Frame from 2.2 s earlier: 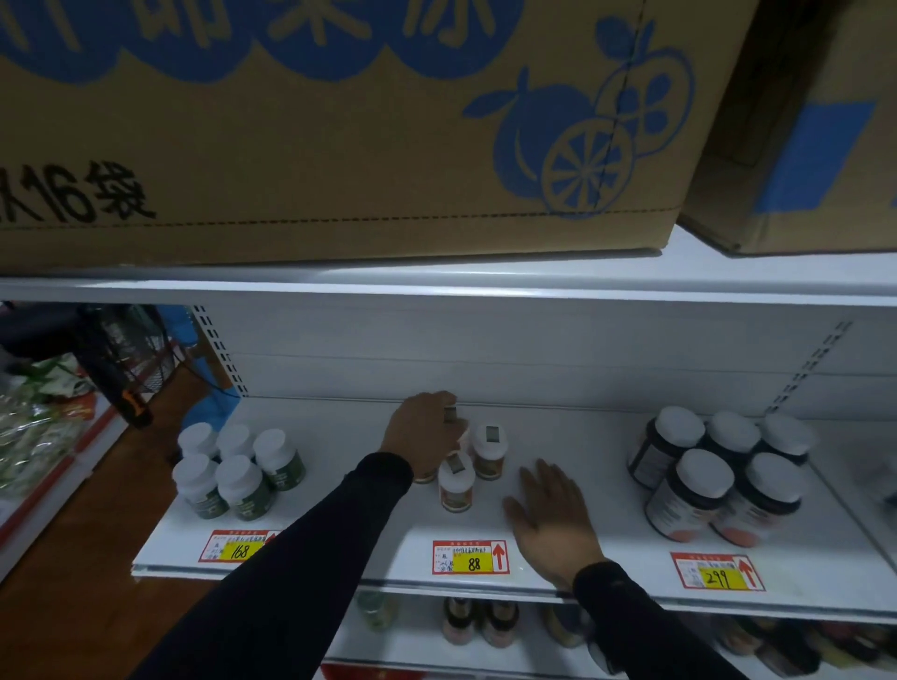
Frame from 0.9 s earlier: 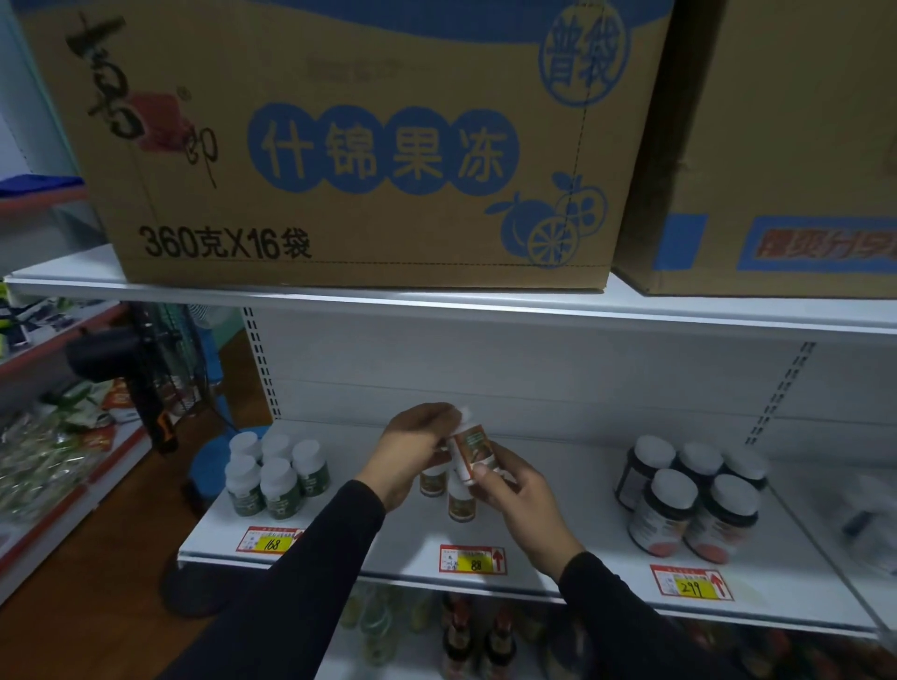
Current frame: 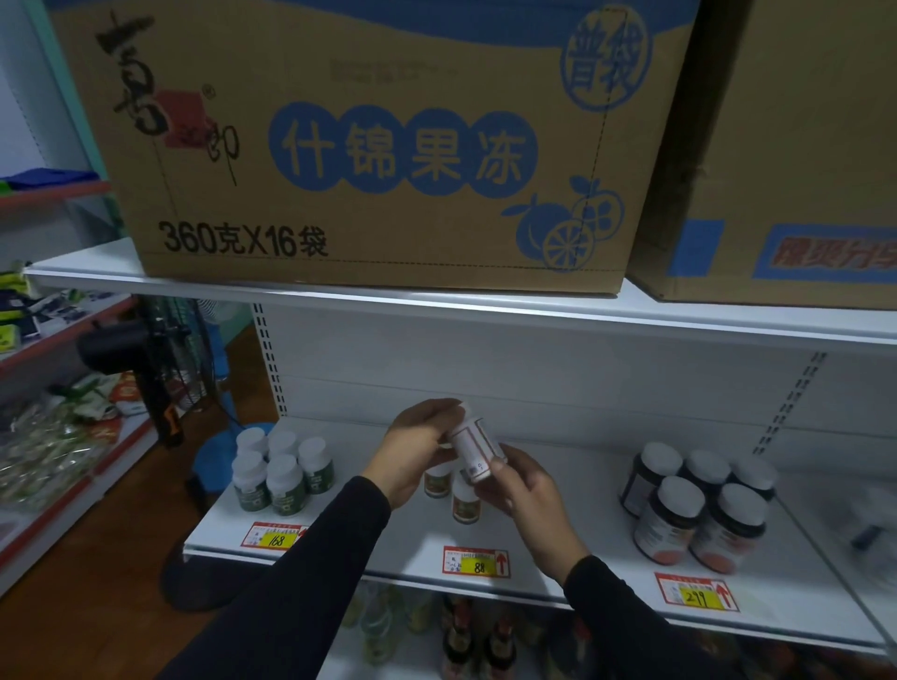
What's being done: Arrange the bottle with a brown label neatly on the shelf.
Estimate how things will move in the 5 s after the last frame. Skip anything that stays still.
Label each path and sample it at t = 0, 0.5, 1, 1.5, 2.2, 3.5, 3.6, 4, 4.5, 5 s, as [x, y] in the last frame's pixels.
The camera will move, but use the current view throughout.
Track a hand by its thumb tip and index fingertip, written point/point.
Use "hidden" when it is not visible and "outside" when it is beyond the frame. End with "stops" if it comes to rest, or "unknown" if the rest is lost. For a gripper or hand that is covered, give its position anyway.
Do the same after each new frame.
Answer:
small white bottle with brown label: [475, 444] [478, 440] [468, 450] [466, 464] [482, 449] [469, 458] [470, 455] hidden hidden hidden
small white bottle with brown label: [499, 462] [499, 462] [499, 462] [499, 462] [499, 462] [499, 462] [499, 462] [501, 462] [519, 447] [507, 443]
left hand: [460, 409]/[465, 405] [463, 407]/[466, 409] [458, 409]/[468, 434] [461, 422]/[463, 437] [493, 457]/[490, 420] [473, 454]/[473, 442] [472, 452]/[475, 441] [507, 460]/[501, 433] [516, 430]/[512, 415] [494, 406]/[497, 418]
right hand: [490, 464]/[480, 450] [498, 459]/[480, 449] [481, 460]/[464, 469] [472, 471]/[463, 481] [478, 483]/[484, 443] [515, 517]/[531, 526] [513, 524]/[530, 521] [514, 516]/[527, 516] [535, 491]/[536, 478] [501, 481]/[513, 456]

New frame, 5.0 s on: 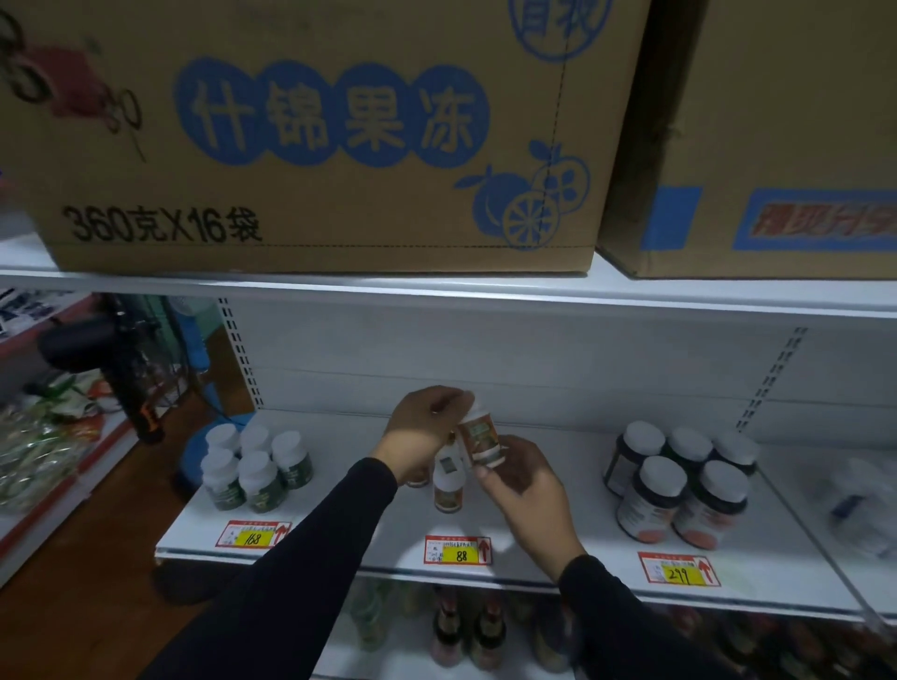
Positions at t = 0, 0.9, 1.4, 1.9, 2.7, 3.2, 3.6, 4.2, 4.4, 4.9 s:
small white bottle with brown label: [481, 433] [469, 434] [465, 430] [466, 432] [472, 434] [500, 437] [499, 444] [486, 454] [483, 462] [482, 461]
left hand: [469, 393]/[473, 405] [457, 394]/[457, 392] [455, 382]/[454, 386] [459, 384]/[458, 384] [456, 403]/[457, 421] [497, 447]/[500, 407] [511, 446]/[506, 407] [491, 444]/[490, 421] [485, 448]/[487, 428] [481, 443]/[482, 425]
right hand: [477, 470]/[490, 444] [466, 460]/[480, 432] [460, 464]/[480, 426] [469, 461]/[480, 431] [501, 449]/[484, 457] [476, 471]/[488, 440] [482, 479]/[496, 455] [507, 503]/[522, 478] [509, 508]/[523, 514] [508, 504]/[521, 477]

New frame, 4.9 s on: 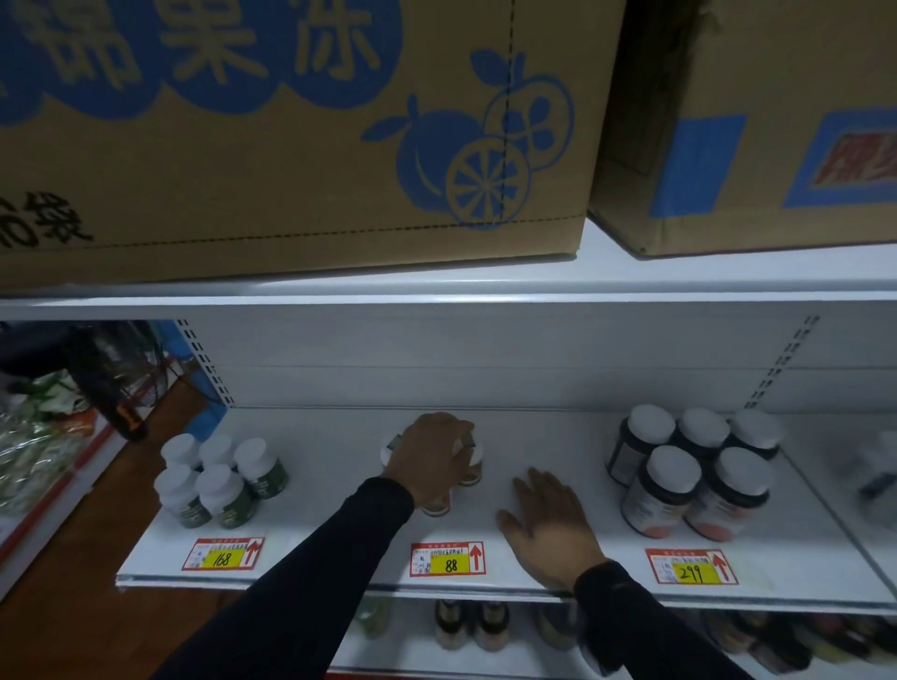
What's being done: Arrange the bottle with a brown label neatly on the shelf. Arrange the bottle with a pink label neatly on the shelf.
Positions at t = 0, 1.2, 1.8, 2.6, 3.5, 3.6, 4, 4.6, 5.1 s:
dark bottle with pink label and white cap: [660, 491] [663, 491] [655, 481] [677, 477] [679, 469] [678, 470] [673, 466] [672, 457] [671, 452]
left hand: [468, 441]/[469, 418] [707, 492]/[672, 455] [722, 475]/[693, 467] [733, 436]/[697, 427] [723, 429]/[685, 417] [722, 429]/[675, 418] [720, 421]/[678, 413] [725, 417]/[671, 409] [747, 447]/[690, 406]
right hand: [501, 505]/[515, 470] [896, 541]/[895, 504] [813, 527]/[792, 484] [751, 550]/[752, 501] [737, 540]/[738, 487] [738, 542]/[736, 489] [753, 543]/[729, 483] [748, 541]/[748, 470] [748, 511]/[730, 462]

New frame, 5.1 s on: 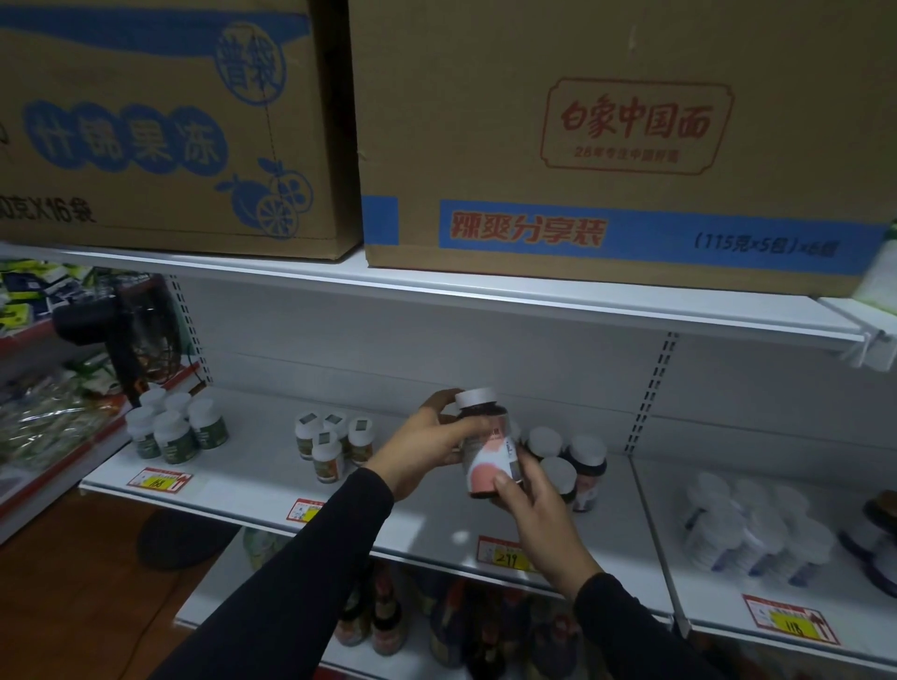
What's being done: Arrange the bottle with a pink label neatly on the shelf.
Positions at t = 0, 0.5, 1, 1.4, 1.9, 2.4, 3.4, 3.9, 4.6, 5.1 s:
dark bottle with pink label and white cap: [488, 443] [472, 450] [486, 441] [489, 449] [481, 472] [509, 480] hidden hidden [512, 497] [512, 497]
dark bottle with pink label and white cap: [558, 484] [558, 484] [558, 484] [558, 484] [558, 484] [558, 484] [556, 493] [561, 494] [552, 471] [551, 464]
left hand: [490, 420]/[478, 396] [458, 409]/[462, 440] [495, 461]/[492, 407] [495, 467]/[493, 414] [495, 463]/[483, 440] [517, 475]/[505, 454] [552, 468]/[538, 429] [571, 468]/[557, 446] [548, 422]/[546, 415] [537, 416]/[536, 411]
right hand: [495, 472]/[495, 439] [465, 502]/[489, 436] [472, 485]/[494, 426] [472, 486]/[486, 430] [531, 488]/[553, 453] [580, 532]/[603, 505] [576, 531]/[592, 537] [588, 523]/[593, 504] [561, 493]/[565, 466] [546, 493]/[558, 457]

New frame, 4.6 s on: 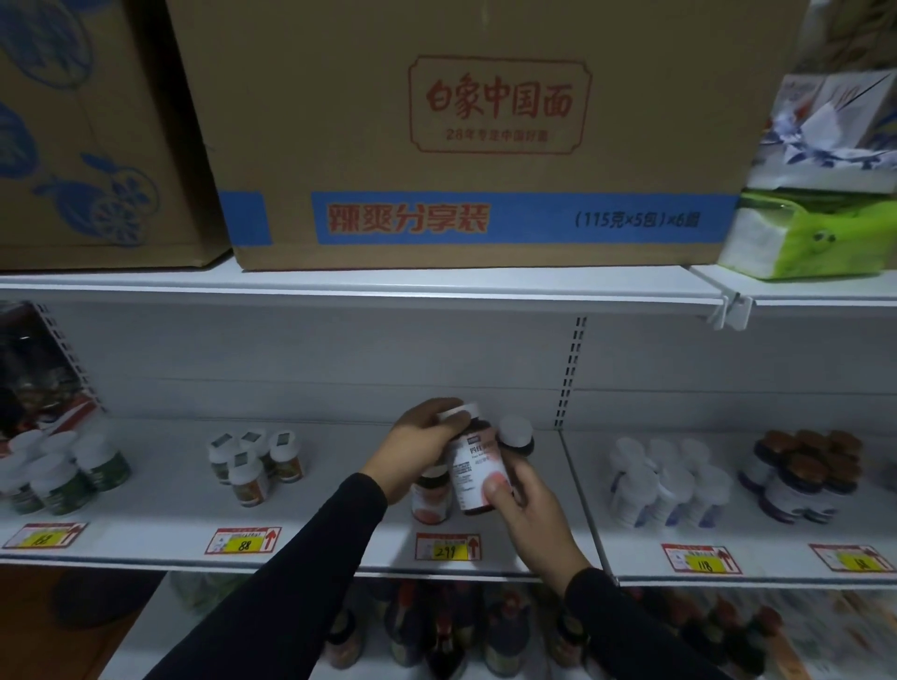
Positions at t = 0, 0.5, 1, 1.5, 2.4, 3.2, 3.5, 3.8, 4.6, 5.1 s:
dark bottle with pink label and white cap: [475, 460] [473, 454] [472, 454] [476, 448] [476, 445] [477, 443] [494, 441] [494, 448] [477, 483] [476, 490]
left hand: [467, 412]/[466, 404] [456, 407]/[457, 401] [461, 400]/[456, 394] [465, 402]/[460, 394] [461, 398]/[461, 393] [470, 397]/[463, 419] [494, 467]/[489, 395] [499, 467]/[500, 408] [487, 462]/[478, 431] [487, 467]/[478, 442]
right hand: [486, 480]/[487, 454] [470, 483]/[479, 445] [464, 486]/[481, 443] [463, 488]/[486, 442] [476, 475]/[477, 447] [466, 478]/[481, 429] [473, 481]/[490, 426] [477, 486]/[489, 431] [504, 518]/[523, 485] [512, 511]/[538, 521]

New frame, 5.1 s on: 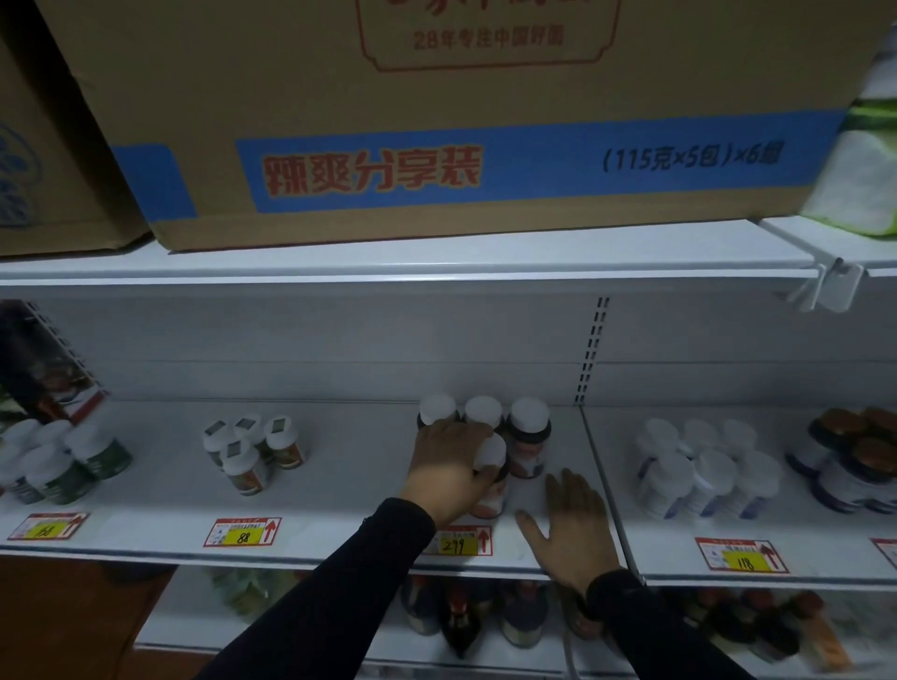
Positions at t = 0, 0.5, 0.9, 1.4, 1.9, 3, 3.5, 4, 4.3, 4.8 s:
dark bottle with pink label and white cap: [437, 415] [439, 415] [441, 415] [415, 375] [450, 401] [459, 422] [464, 415] [468, 414] [466, 411] [465, 405]
left hand: [496, 459]/[487, 429] [472, 421]/[468, 406] [455, 414]/[434, 387] [412, 356]/[386, 334] [420, 340]/[421, 350] [447, 357]/[446, 362] [446, 356]/[447, 364] [450, 357]/[449, 360] [443, 349]/[450, 353] [468, 374]/[459, 368]
right hand: [527, 502]/[556, 507] [527, 501]/[556, 509] [527, 502]/[555, 507] [538, 483]/[549, 465] [459, 440]/[493, 387] [459, 450]/[471, 403] [464, 447]/[481, 403] [476, 443]/[488, 400] [475, 436]/[486, 404] [502, 414]/[476, 406]

